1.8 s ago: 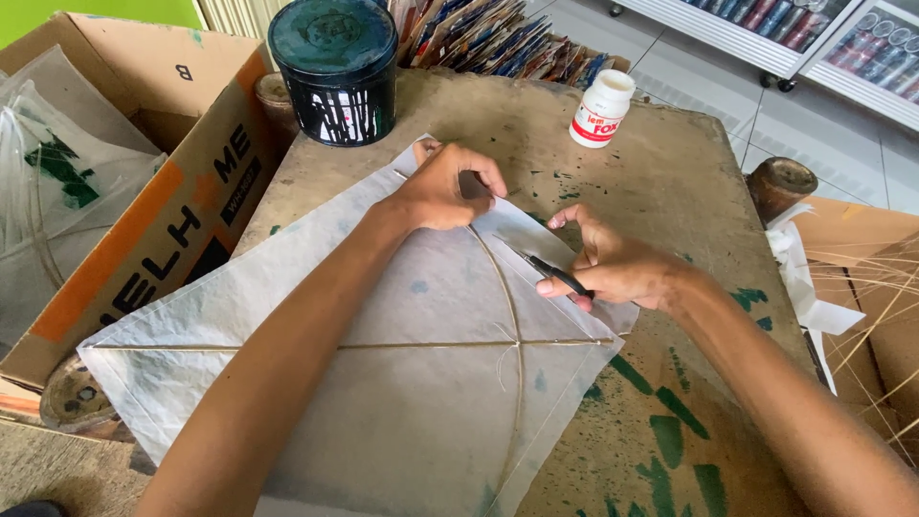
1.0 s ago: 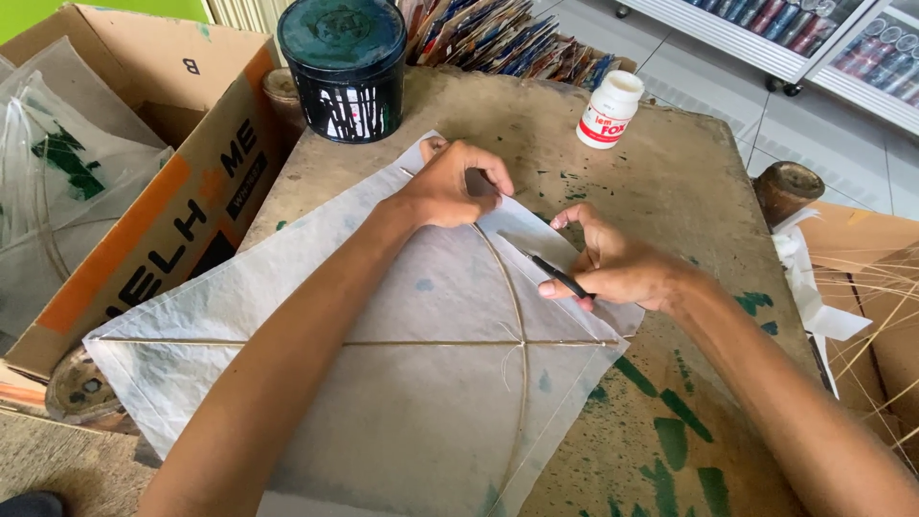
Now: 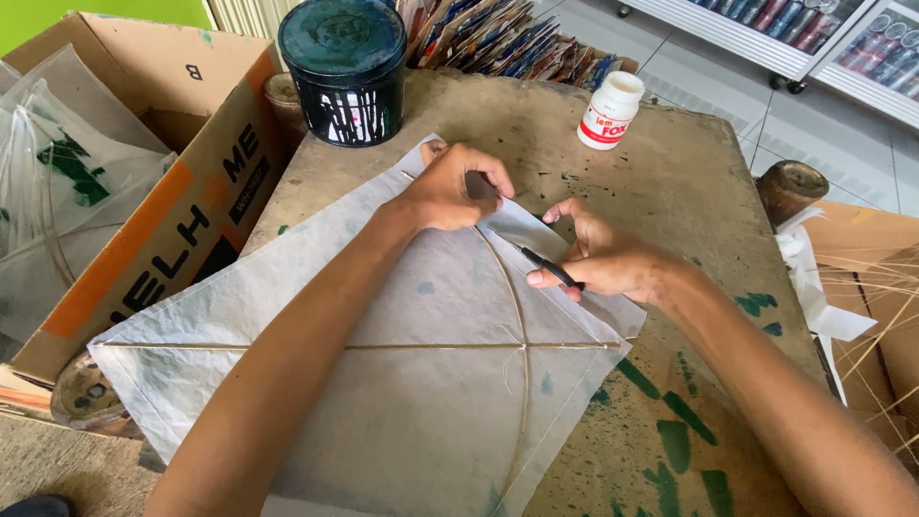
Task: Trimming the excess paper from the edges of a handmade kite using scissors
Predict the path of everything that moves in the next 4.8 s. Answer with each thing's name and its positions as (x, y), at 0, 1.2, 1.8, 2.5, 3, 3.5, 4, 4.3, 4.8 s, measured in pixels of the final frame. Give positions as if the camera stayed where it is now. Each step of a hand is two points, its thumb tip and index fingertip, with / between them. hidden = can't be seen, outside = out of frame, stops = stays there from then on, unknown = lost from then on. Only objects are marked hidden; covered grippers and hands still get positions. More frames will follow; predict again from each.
black-handled scissors: (536, 260) (522, 251) (519, 249) (518, 245) (517, 245) (517, 245) (516, 243) (514, 242) (510, 238)
left hand: (501, 206)/(512, 199) (499, 208)/(511, 199) (494, 191)/(507, 192) (456, 169)/(477, 169) (456, 165)/(473, 157) stops
right hand: (530, 287)/(543, 226) (515, 279)/(529, 221) (511, 272)/(527, 215) (512, 270)/(529, 216) (512, 267)/(529, 216) (511, 269)/(527, 218) (508, 267)/(524, 214) (507, 267)/(525, 215) (498, 259)/(520, 211)

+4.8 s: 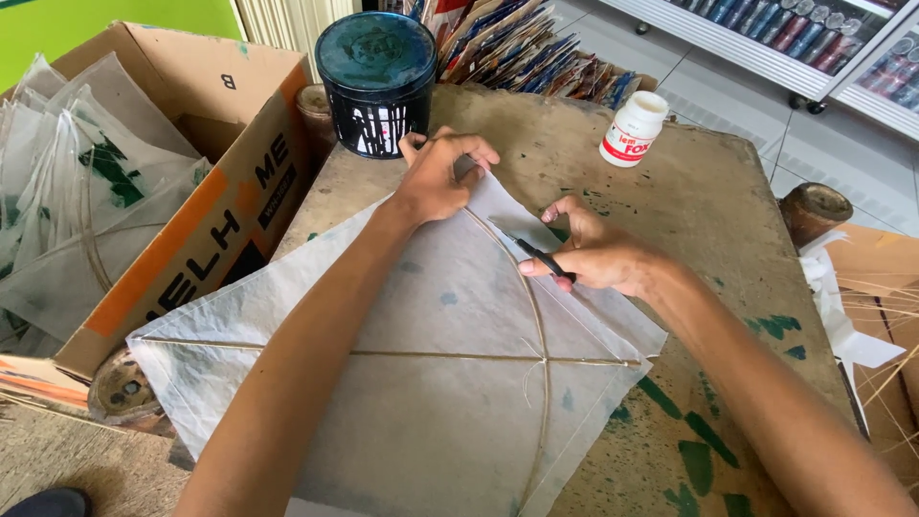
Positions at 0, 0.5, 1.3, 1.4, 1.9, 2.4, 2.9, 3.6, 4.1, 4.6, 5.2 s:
black-handled scissors: (531, 251) (526, 247) (520, 243) (519, 241) (514, 235) (512, 232) (508, 229) (502, 224) stops
left hand: (480, 173)/(493, 166) (479, 172)/(495, 166) (479, 173)/(494, 167) (479, 173)/(494, 166) (480, 173)/(494, 164) (479, 173)/(495, 165) (479, 172)/(495, 165) (480, 173)/(494, 165) (479, 172)/(495, 166) (453, 156)/(476, 141) (423, 185)/(449, 136)
right hand: (520, 272)/(541, 225) (517, 269)/(536, 222) (511, 265)/(528, 218) (510, 261)/(529, 216) (504, 257)/(525, 212) (502, 253)/(523, 209) (497, 248)/(518, 204) (492, 246)/(513, 201) stops

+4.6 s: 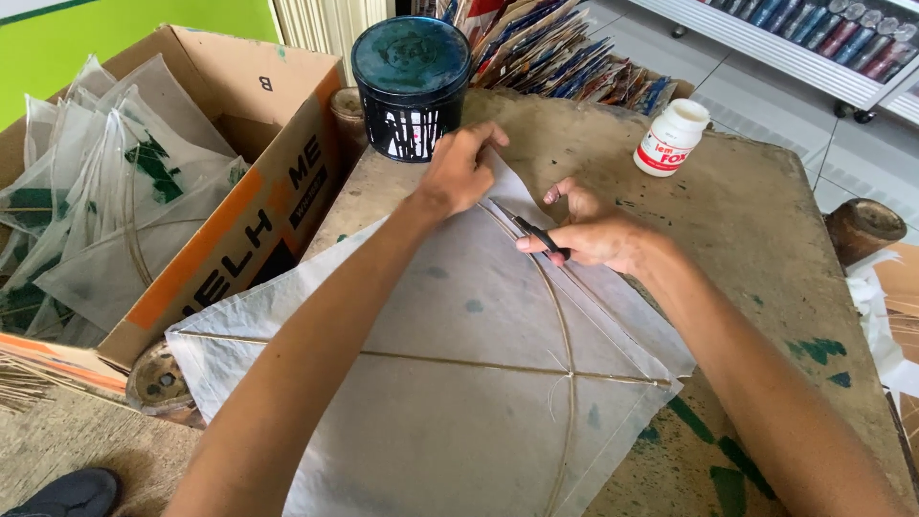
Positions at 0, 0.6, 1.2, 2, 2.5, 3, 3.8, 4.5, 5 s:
black-handled scissors: (528, 230) (528, 227) (529, 227) (527, 225) (526, 221) (521, 218) (516, 216) (511, 209) (508, 207)
left hand: (483, 161)/(507, 147) (453, 191)/(481, 142) (461, 202)/(488, 165) stops
right hand: (515, 250)/(542, 205) (517, 249)/(542, 207) (516, 244)/(538, 205) (516, 245)/(540, 206) (515, 243)/(538, 201) (508, 237)/(530, 197) (505, 240)/(526, 193) (503, 231)/(523, 188) (498, 227)/(520, 185)

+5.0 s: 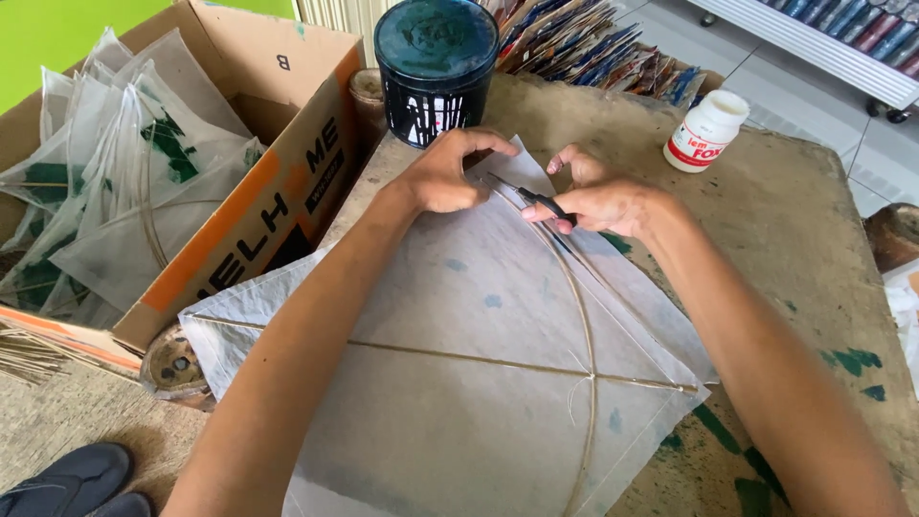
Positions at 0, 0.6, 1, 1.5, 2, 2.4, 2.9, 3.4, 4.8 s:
black-handled scissors: (531, 198) (526, 196) (522, 191) (516, 186) (557, 196) (645, 210) (681, 210) (752, 269) (782, 299)
strip of white paper: hidden hidden hidden (610, 260) (613, 260) (613, 260) (656, 251) (723, 354) (730, 375)
left hand: (481, 190)/(515, 152) (481, 193)/(518, 153) (479, 189)/(517, 153) (481, 195)/(519, 153) (482, 172)/(514, 146) (519, 165)/(535, 141) (667, 100)/(663, 84) (720, 290)/(719, 294) (746, 412)/(718, 362)
right hand: (521, 219)/(544, 176) (512, 221)/(536, 171) (509, 217)/(534, 167) (502, 207)/(531, 164) (549, 218)/(568, 167) (630, 243)/(682, 180) (655, 246)/(705, 193) (733, 296)/(794, 256) (749, 331)/(814, 287)

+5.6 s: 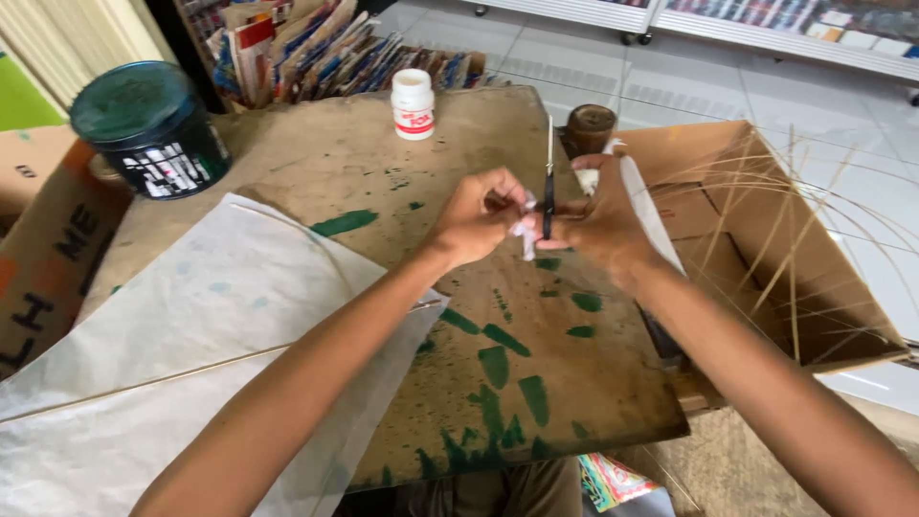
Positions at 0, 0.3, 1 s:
black-handled scissors: (549, 188) (654, 217) (655, 243)
strip of white paper: (527, 230) (637, 259) (635, 284)
left hand: (525, 209)/(527, 200) (647, 250)/(644, 237) (612, 279)/(626, 266)
right hand: (526, 222)/(571, 165) (637, 245)/(689, 189) (629, 269)/(665, 235)

